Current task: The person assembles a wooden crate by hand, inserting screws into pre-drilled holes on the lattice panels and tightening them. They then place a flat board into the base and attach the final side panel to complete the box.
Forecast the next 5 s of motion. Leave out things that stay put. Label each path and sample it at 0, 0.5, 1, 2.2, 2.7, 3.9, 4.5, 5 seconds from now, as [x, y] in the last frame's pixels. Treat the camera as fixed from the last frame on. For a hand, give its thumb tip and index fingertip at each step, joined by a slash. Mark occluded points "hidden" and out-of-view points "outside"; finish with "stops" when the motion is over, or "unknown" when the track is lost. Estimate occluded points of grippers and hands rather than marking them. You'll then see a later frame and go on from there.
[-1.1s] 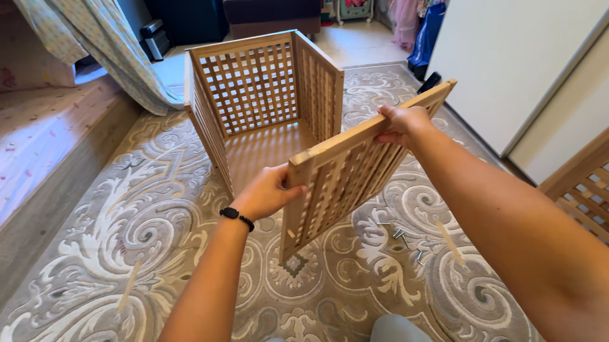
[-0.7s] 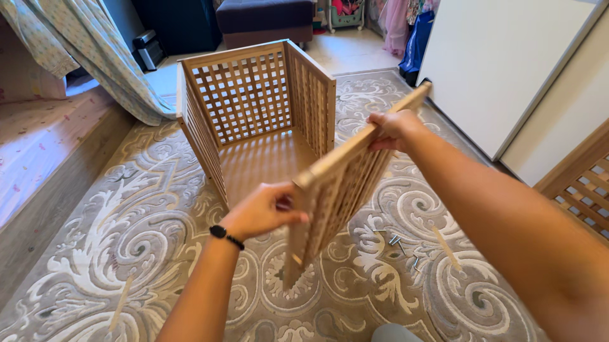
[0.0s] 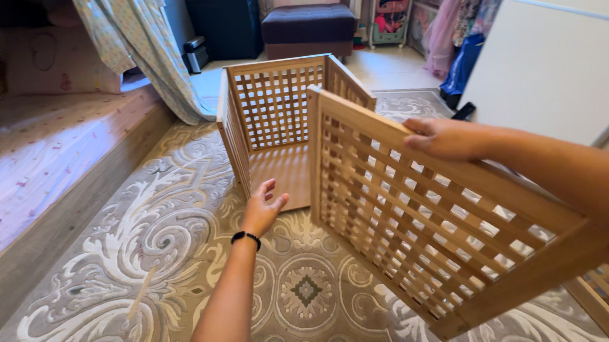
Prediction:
wooden lattice side panel: [423, 214] [333, 177] [316, 147] [314, 141] [311, 146] [308, 170] stops
left hand: [286, 198]/[272, 182] [223, 143]/[235, 149] [219, 141]/[228, 146] [225, 130]/[220, 122] [221, 142]/[231, 150] [244, 181]/[239, 175] [243, 182]/[240, 176] [244, 184]/[237, 179]
right hand: [404, 141]/[402, 127] [336, 139]/[331, 131] [317, 121]/[314, 116] [398, 101]/[398, 103] [399, 123]/[397, 127] [381, 170]/[380, 165] [382, 162]/[380, 157] [380, 173]/[378, 169]

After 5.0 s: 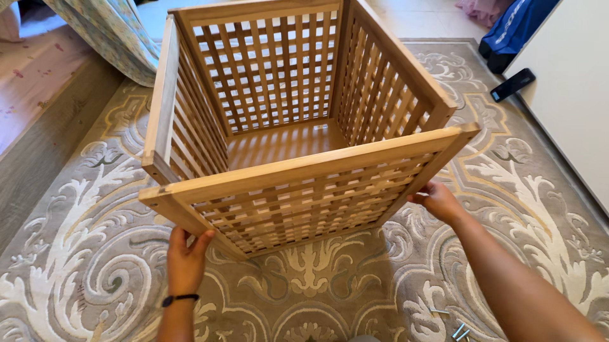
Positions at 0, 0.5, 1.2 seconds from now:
left hand: [210, 234]/[198, 224] [212, 241]/[211, 238] [213, 240]/[210, 235]

